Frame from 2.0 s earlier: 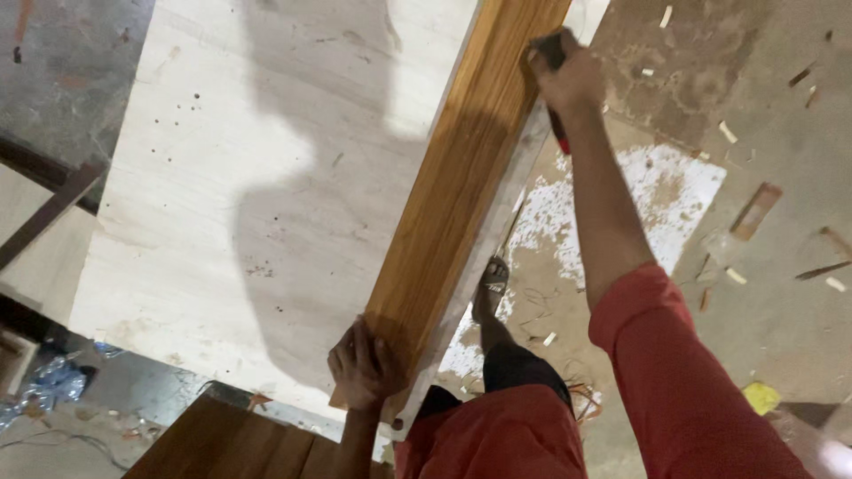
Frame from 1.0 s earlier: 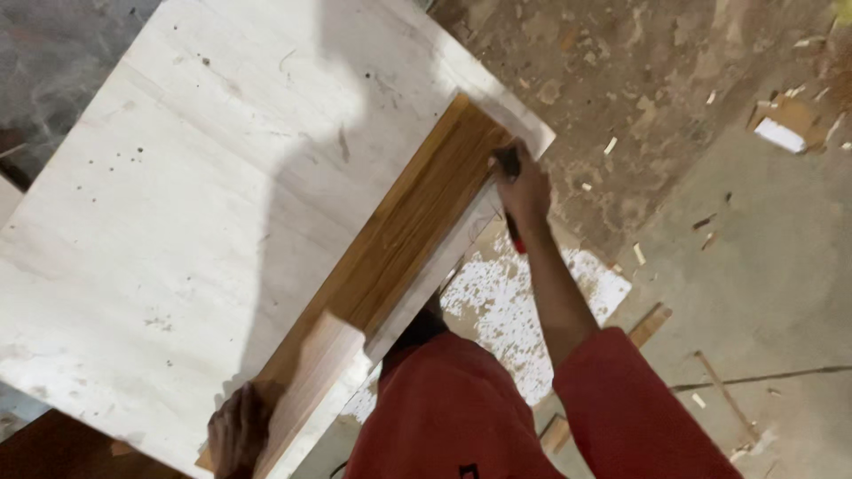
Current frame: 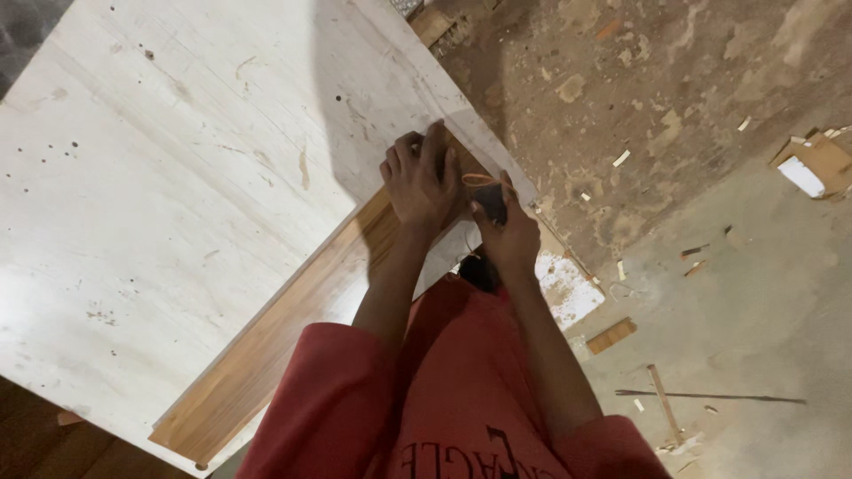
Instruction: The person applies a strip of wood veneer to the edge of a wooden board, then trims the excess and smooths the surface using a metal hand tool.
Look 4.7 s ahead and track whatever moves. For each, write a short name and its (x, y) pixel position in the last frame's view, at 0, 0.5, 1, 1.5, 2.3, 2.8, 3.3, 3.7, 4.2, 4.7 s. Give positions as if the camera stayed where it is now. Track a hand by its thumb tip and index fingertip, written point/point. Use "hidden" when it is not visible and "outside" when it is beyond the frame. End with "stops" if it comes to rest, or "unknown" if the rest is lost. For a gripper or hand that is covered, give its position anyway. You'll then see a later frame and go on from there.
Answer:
long wood-grain board: (324, 295) (324, 295) (324, 295) (323, 302) (312, 310) (313, 325) (316, 310) (288, 330) (245, 392) (278, 352)
metal scraper blade with red end: (495, 224) (509, 215) (522, 208) (491, 155) (493, 97) (406, 135) (252, 311) (218, 347) (170, 402) (201, 332)
left hand: (452, 151)/(437, 123) (453, 152)/(440, 121) (447, 149)/(441, 121) (447, 146)/(437, 120) (422, 144)/(400, 120) (336, 248)/(301, 257) (263, 371)/(264, 381) (243, 402)/(250, 416) (198, 432)/(218, 450) (201, 385)/(239, 432)
right hand: (472, 207)/(505, 176) (482, 211)/(503, 167) (491, 210)/(502, 162) (466, 163)/(455, 112) (472, 139)/(432, 108) (408, 175)/(368, 169) (260, 339)/(223, 341) (235, 367)/(197, 365) (189, 419)/(159, 410) (204, 359)/(173, 321)

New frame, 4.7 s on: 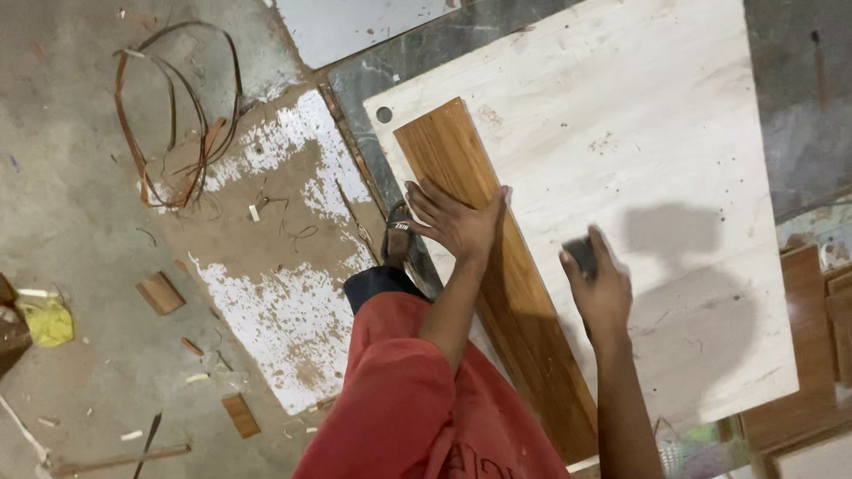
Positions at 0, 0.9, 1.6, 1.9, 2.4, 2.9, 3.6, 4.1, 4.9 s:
long wood-grain board: (502, 277) hidden (545, 311) (543, 319) (562, 329) (562, 329) (572, 310) (559, 285) (559, 269)
metal scraper blade with red end: (587, 273) outside (473, 419) (500, 389) (514, 410) (516, 423) (552, 416) (561, 426) (595, 424)
right hand: (559, 256)/(591, 231) outside (491, 409)/(496, 428) (514, 379)/(523, 408) (530, 398)/(526, 420) (532, 410)/(533, 425) (544, 402)/(570, 405) (559, 409)/(582, 405) (566, 408)/(583, 374)

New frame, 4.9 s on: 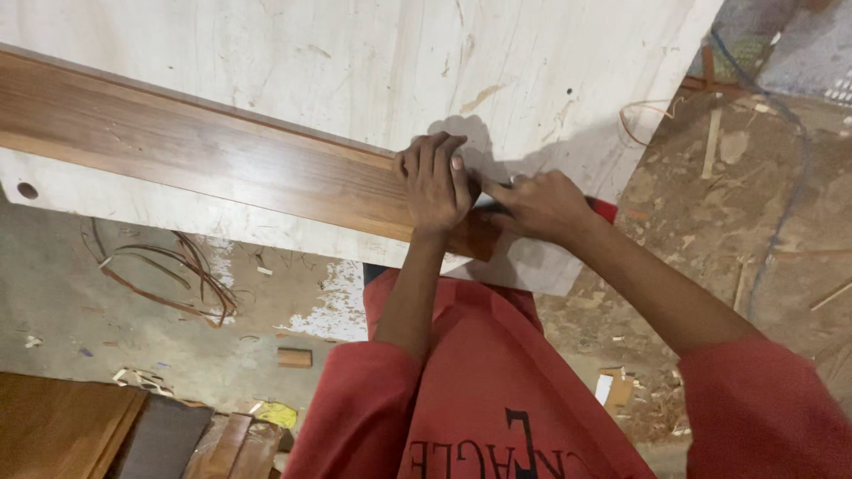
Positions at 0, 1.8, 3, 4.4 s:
long wood-grain board: (226, 154) outside outside outside
metal scraper blade with red end: (539, 202) (576, 237) outside outside
left hand: (458, 157)/(461, 138) outside outside outside
right hand: (491, 222)/(477, 169) (557, 224)/(557, 196) outside outside

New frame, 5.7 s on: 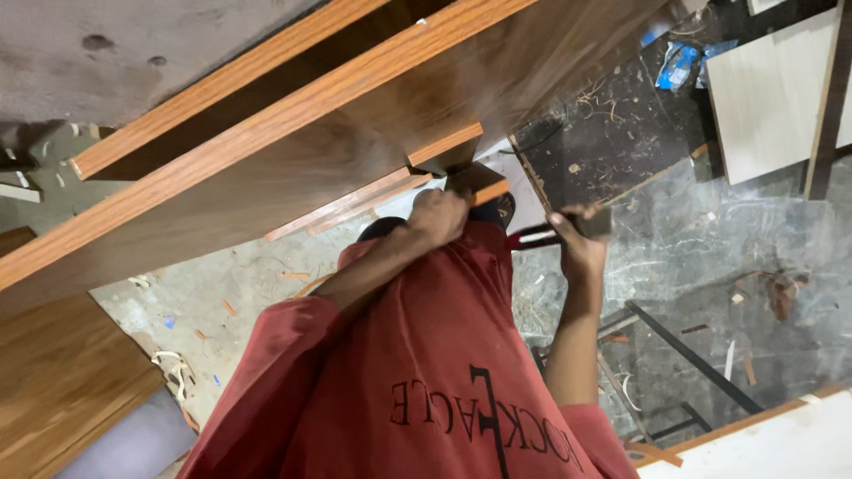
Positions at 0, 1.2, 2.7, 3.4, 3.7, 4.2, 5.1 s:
long wood-grain board: (479, 184) (466, 140) hidden hidden hidden hidden hidden
metal scraper blade with red end: (562, 230) (549, 351) outside outside outside outside outside
left hand: (457, 214)/(457, 205) (443, 170)/(453, 137) (580, 400)/(621, 390) (778, 451)/outside outside outside outside
right hand: (556, 222)/(583, 216) (534, 334)/(549, 343) (475, 476)/(463, 472) outside/(492, 471) outside outside outside

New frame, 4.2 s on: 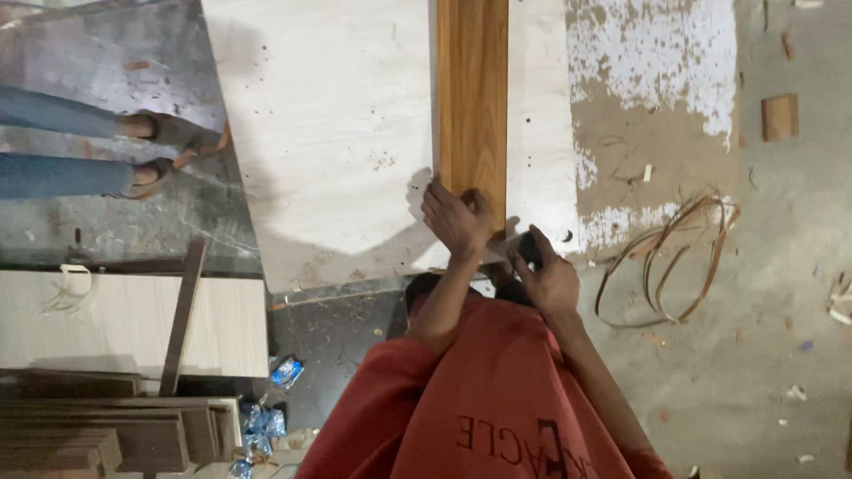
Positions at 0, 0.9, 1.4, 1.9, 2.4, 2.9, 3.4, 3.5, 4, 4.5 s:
metal scraper blade with red end: (532, 257) (522, 247) (525, 256) (506, 166) outside outside outside outside outside outside
long wood-grain board: (473, 100) (478, 119) (476, 15) stops
left hand: (480, 191)/(436, 172) (460, 159)/(438, 145) (457, 159)/(437, 146) (456, 171)/(437, 149) (456, 183)/(438, 160) (447, 143)/(427, 142) (459, 21)/(433, 54) (461, 24)/(435, 58) (451, 15)/(431, 47) outside
right hand: (511, 254)/(534, 225) (499, 249)/(513, 212) (505, 248)/(531, 225) (487, 155)/(511, 135) outside outside outside outside outside outside

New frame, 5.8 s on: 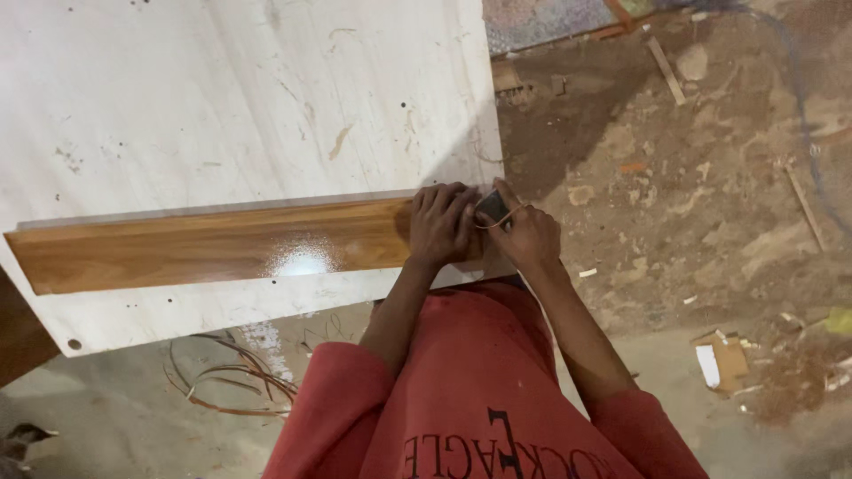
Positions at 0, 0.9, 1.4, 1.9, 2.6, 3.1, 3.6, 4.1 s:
metal scraper blade with red end: (502, 220) (526, 175) (517, 170) (516, 190) (296, 191) (80, 208) (89, 238) (258, 302)
long wood-grain board: (253, 243) (235, 250) (236, 249) (274, 242) (222, 248) (157, 271) (157, 271) (173, 296)
left hand: (470, 205)/(474, 188) (263, 237)/(240, 264) (264, 241)/(244, 265) (262, 240)/(243, 262) (259, 246)/(233, 258) (265, 245)/(229, 258) (273, 245)/(242, 250) (70, 227)/(92, 208)
right hand: (478, 219)/(499, 181) (483, 211)/(460, 176) (488, 211)/(459, 176) (487, 216)/(465, 175) (281, 226)/(250, 195) (76, 240)/(68, 211) (76, 266)/(56, 224) (248, 323)/(222, 279)

